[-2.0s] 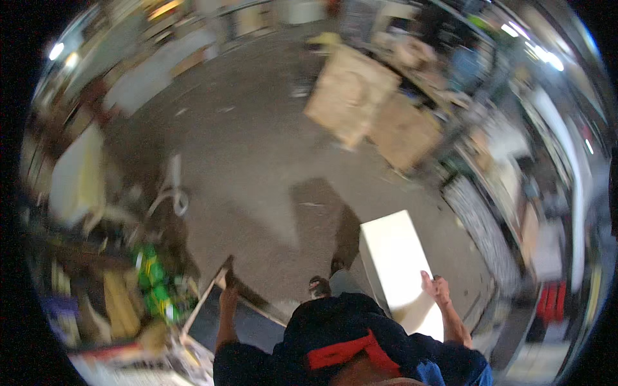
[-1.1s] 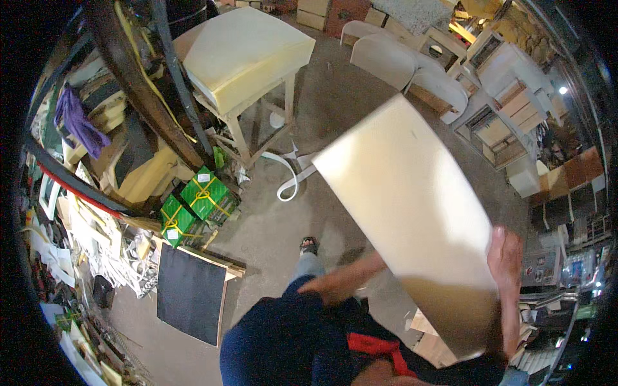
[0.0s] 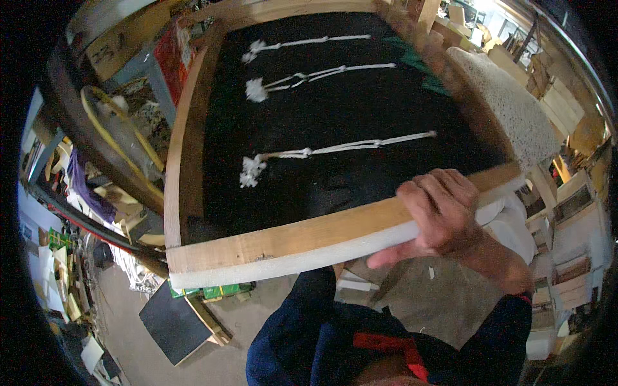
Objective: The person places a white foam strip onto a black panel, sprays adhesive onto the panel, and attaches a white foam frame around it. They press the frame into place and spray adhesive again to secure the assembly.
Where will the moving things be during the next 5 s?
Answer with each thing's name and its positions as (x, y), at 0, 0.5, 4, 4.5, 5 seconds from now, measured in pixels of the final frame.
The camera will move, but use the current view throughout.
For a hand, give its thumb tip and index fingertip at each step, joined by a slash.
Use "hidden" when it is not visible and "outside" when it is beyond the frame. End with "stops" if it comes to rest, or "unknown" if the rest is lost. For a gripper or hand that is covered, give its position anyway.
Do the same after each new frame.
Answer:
white foam-padded wooden panel: (328, 140) (309, 134) (308, 159) stops
left hand: (312, 135)/(327, 137) (288, 120)/(305, 116) unknown
right hand: (374, 261)/(409, 193) (340, 212)/(353, 172) (379, 300)/(376, 289) (361, 309)/(369, 300) (230, 344)/(232, 336)

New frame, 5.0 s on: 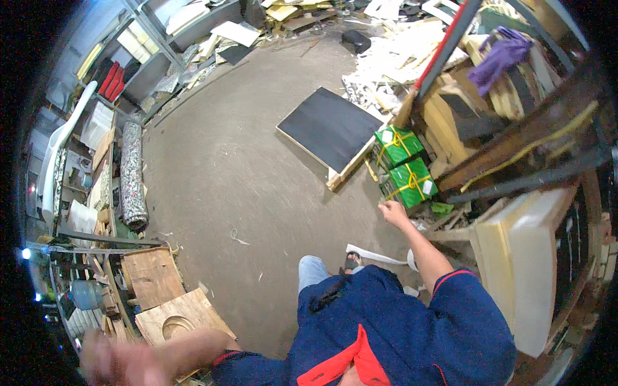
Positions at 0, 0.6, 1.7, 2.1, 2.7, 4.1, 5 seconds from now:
black panel with wooden frame: (330, 130) (330, 130) (330, 130) (330, 130) (330, 130) (315, 130) (324, 125)
right hand: (379, 207)/(383, 207) (371, 195)/(374, 204) (243, 83)/(247, 86) (212, 70)/(212, 75) (219, 76)/(219, 82) (288, 143)/(281, 146) (285, 142)/(285, 138)

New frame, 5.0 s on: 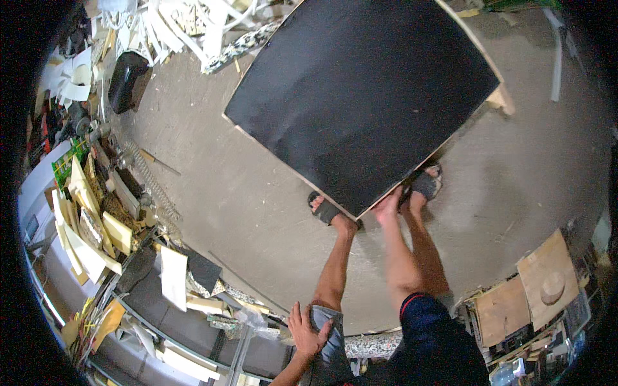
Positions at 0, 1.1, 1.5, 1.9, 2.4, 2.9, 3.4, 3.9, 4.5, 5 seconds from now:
black panel with wooden frame: (362, 96) (457, 33) (534, 10) outside (131, 238) (150, 283) (147, 326) (196, 286) (194, 276) (161, 274)
left hand: (332, 322)/(308, 305) outside/(475, 3) unknown
right hand: (402, 184)/(379, 179) (566, 165)/(541, 171) (611, 191)/(592, 201) unknown

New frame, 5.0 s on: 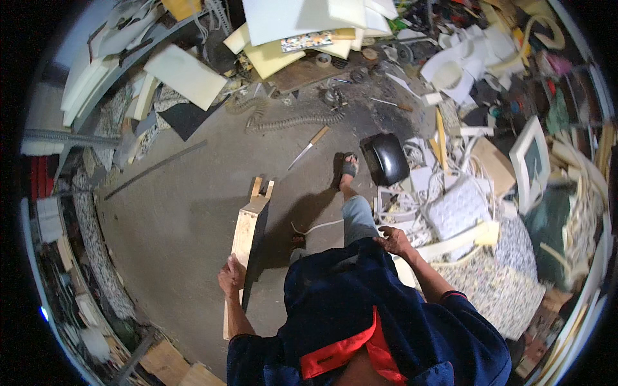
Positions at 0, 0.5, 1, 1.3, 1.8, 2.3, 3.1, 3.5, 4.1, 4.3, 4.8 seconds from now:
black panel with wooden frame: (249, 241) (282, 199) (312, 204) (303, 206) (293, 204) (284, 221) (308, 228) (299, 211) (292, 212) (293, 210) (315, 213)
long knife with wooden handle: (309, 147) (309, 147) (309, 147) (309, 147) (309, 147) (309, 147) (309, 147) (299, 121) (334, 71) (315, 67) (300, 61)
left hand: (231, 256)/(233, 265) (271, 224)/(272, 234) (306, 228)/(311, 235) (302, 232)/(306, 242) (281, 233)/(293, 247) (263, 227)/(279, 243) (274, 210)/(272, 235) (274, 227)/(261, 243) (271, 241)/(258, 257) (275, 241)/(262, 255) (290, 206)/(283, 227)
right hand: (375, 239)/(380, 230) (415, 169)/(412, 166) (431, 141)/(426, 140) (414, 157)/(408, 155) (434, 179)/(431, 187) (435, 165)/(437, 174) (314, 134)/(313, 130) (323, 119)/(319, 113) (351, 78)/(348, 72) (332, 75)/(331, 71) (308, 69)/(309, 65)

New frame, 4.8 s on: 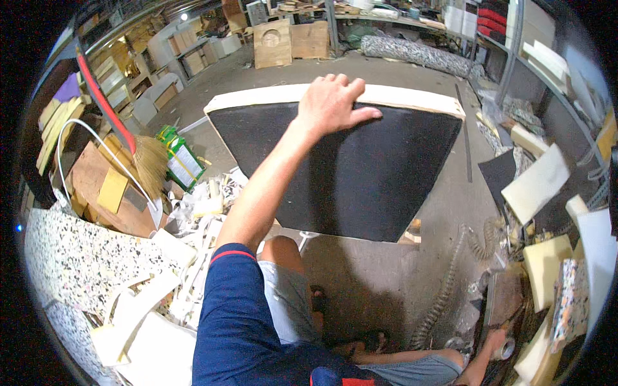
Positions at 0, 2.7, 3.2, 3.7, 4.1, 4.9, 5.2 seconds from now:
black panel with wooden frame: (338, 159) hidden hidden hidden (310, 147) (330, 152) (364, 160)
thin white foam strip: (306, 239) (307, 236) (299, 241) (170, 270) (160, 265) hidden hidden
left hand: (377, 115)/(357, 89) (314, 247)/(308, 235) (295, 249)/(294, 244) (188, 278)/(176, 266) (209, 161)/(224, 156) (231, 161)/(247, 154) (260, 157)/(275, 148)

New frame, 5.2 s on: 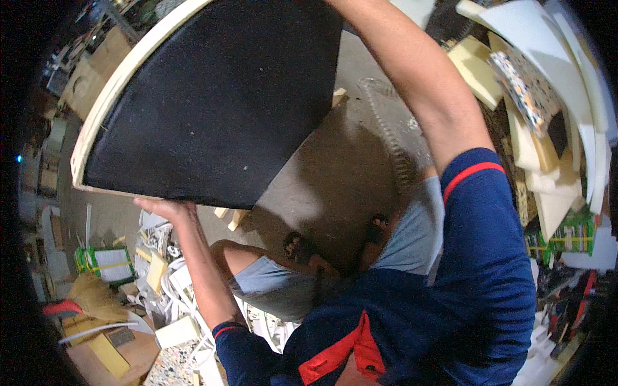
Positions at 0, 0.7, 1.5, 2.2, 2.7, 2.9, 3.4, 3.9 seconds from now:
black panel with wooden frame: (217, 101) (237, 91) (222, 90) (212, 86) (212, 78) (209, 79) (212, 83) (209, 96)
metal spray gun with coiled hose: hidden (442, 188) (438, 154) (224, 124) (127, 181) (128, 182) (129, 173) (210, 86)
left hand: (133, 199)/(138, 174) (136, 181)/(139, 163) (133, 179)/(147, 157) (138, 174)/(159, 160) (140, 171)/(160, 152) (140, 172)/(160, 154) (144, 171)/(161, 157) (141, 172)/(158, 162)
right hand: outside (430, 208)/(449, 204) (443, 158)/(447, 161) (242, 115)/(241, 117) (111, 166)/(136, 159) (108, 161)/(138, 155) (107, 136)/(134, 143) (213, 22)/(228, 56)

